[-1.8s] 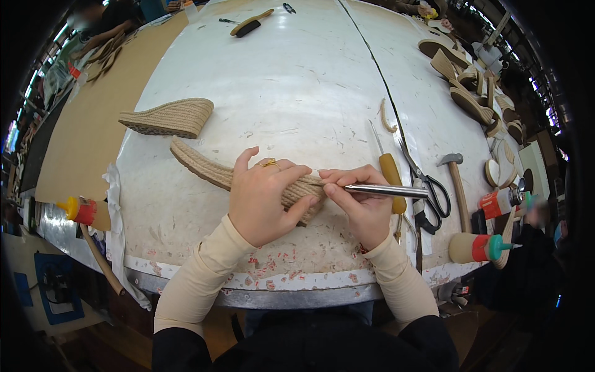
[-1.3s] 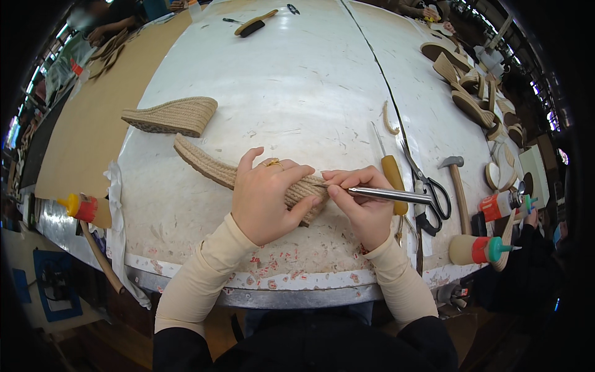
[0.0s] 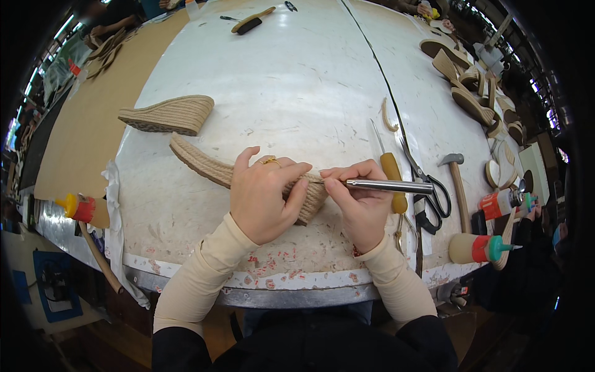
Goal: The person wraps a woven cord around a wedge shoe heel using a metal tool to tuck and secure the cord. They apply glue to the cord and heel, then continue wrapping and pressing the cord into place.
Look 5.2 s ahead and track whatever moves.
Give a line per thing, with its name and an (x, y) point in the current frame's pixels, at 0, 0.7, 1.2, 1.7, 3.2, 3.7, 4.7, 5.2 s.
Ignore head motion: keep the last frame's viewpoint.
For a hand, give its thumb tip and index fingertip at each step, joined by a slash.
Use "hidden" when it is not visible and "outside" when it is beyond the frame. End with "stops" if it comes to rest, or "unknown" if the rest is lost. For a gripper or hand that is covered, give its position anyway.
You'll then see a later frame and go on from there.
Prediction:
jute-wrapped wedge shoe sole: (265, 183) (266, 183) (266, 183) (266, 185) (257, 185) (284, 184) (317, 222) (331, 209)
steel-handled pointed tucking tool: (379, 185) (378, 186) (378, 191) (377, 198) (385, 185) (420, 174) (469, 264) (497, 245)
left hand: (302, 181)/(307, 171) (302, 180)/(307, 172) (309, 206)/(306, 170) (311, 206)/(307, 170) (293, 209)/(300, 166) (310, 225)/(293, 146) (342, 262)/(322, 161) (341, 257)/(355, 143)
right hand: (329, 181)/(343, 178) (329, 181)/(342, 179) (327, 185)/(343, 182) (329, 185)/(344, 187) (340, 177)/(350, 180) (379, 150)/(388, 153) (376, 235)/(413, 242) (404, 206)/(459, 201)

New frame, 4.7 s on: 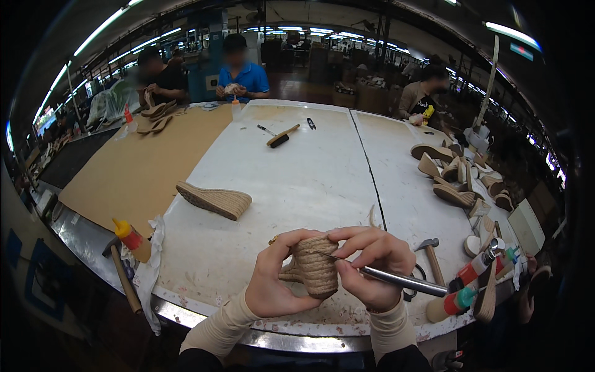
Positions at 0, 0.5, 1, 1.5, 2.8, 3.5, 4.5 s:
jute-wrapped wedge shoe sole: (311, 266) (318, 258) (317, 253) (313, 258) (315, 264) (320, 266) (310, 243)
steel-handled pointed tucking tool: (392, 278) (408, 265) (407, 240) (402, 253) (402, 239) (415, 246) (379, 269)
left hand: (325, 294)/(315, 235) (324, 288)/(329, 227) (336, 262)/(329, 232) (329, 254)/(327, 235) (334, 261)/(333, 242) (341, 265)/(338, 245) (314, 241)/(312, 196)
right hand: (337, 264)/(354, 265) (349, 250)/(371, 243) (347, 241)/(382, 228) (342, 252)/(376, 239) (343, 253)/(377, 233) (357, 252)/(389, 239) (335, 249)/(358, 248)

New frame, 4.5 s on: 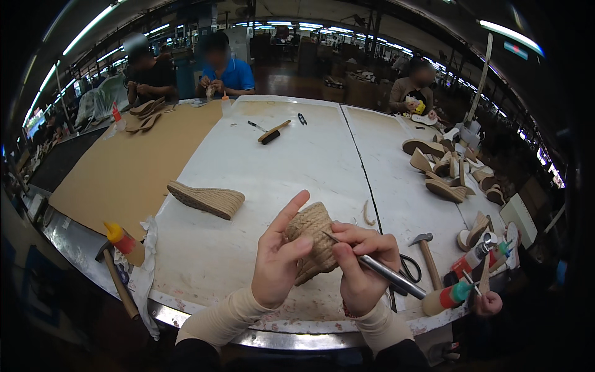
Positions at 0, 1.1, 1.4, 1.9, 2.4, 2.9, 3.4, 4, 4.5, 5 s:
jute-wrapped wedge shoe sole: (310, 244) (291, 244) (291, 246) (285, 251) (285, 253) (286, 256) (289, 244) (287, 256) stops
steel-handled pointed tucking tool: (379, 268) (333, 279) (335, 261) (341, 265) (352, 270) (368, 279) hidden hidden hidden (306, 288)
left hand: (314, 242)/(309, 196) (274, 262)/(290, 208) (269, 279)/(277, 237) (262, 292)/(276, 256) (266, 304)/(282, 266) (267, 308)/(284, 271) (274, 288)/(280, 251) (271, 307)/(284, 262) (275, 306)/(286, 267) (289, 310)/(295, 259)
right hand: (335, 249)/(358, 247) (342, 255)/(338, 249) (346, 248)/(351, 239) (324, 286)/(302, 266) (309, 298)/(291, 275) (318, 295)/(291, 276) (297, 284)/(285, 259) (305, 297)/(290, 275) (311, 294)/(296, 275) (317, 294)/(300, 277)

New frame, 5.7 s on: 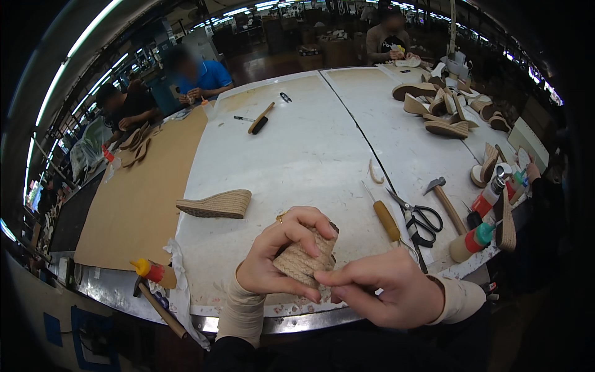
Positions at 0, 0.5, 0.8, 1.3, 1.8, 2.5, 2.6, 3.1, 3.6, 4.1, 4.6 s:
jute-wrapped wedge shoe sole: (308, 260) (304, 248) (302, 253) (301, 262) (301, 252) (304, 263) (305, 264) (306, 256) (289, 247) (291, 244) (280, 250)
steel-handled pointed tucking tool: (320, 274) (320, 275) (321, 276) hidden hidden hidden hidden hidden hidden hidden (376, 228)
left hand: (319, 303)/(314, 256) (317, 290)/(302, 245) (298, 304)/(292, 261) (294, 316)/(296, 281) (295, 303)/(291, 265) (293, 317)/(293, 280) (294, 318)/(294, 281) (295, 309)/(290, 273) (280, 297)/(279, 235) (275, 290)/(272, 242) (234, 261)/(247, 235)
right hand: (338, 294)/(321, 281) (326, 283)/(306, 263) (339, 292)/(321, 272) (325, 306)/(308, 285) (318, 289)/(304, 274) (323, 314)/(304, 289) (323, 312)/(305, 288) (324, 302)/(308, 283) (304, 286)/(293, 267) (303, 283)/(294, 272) (370, 237)/(371, 223)

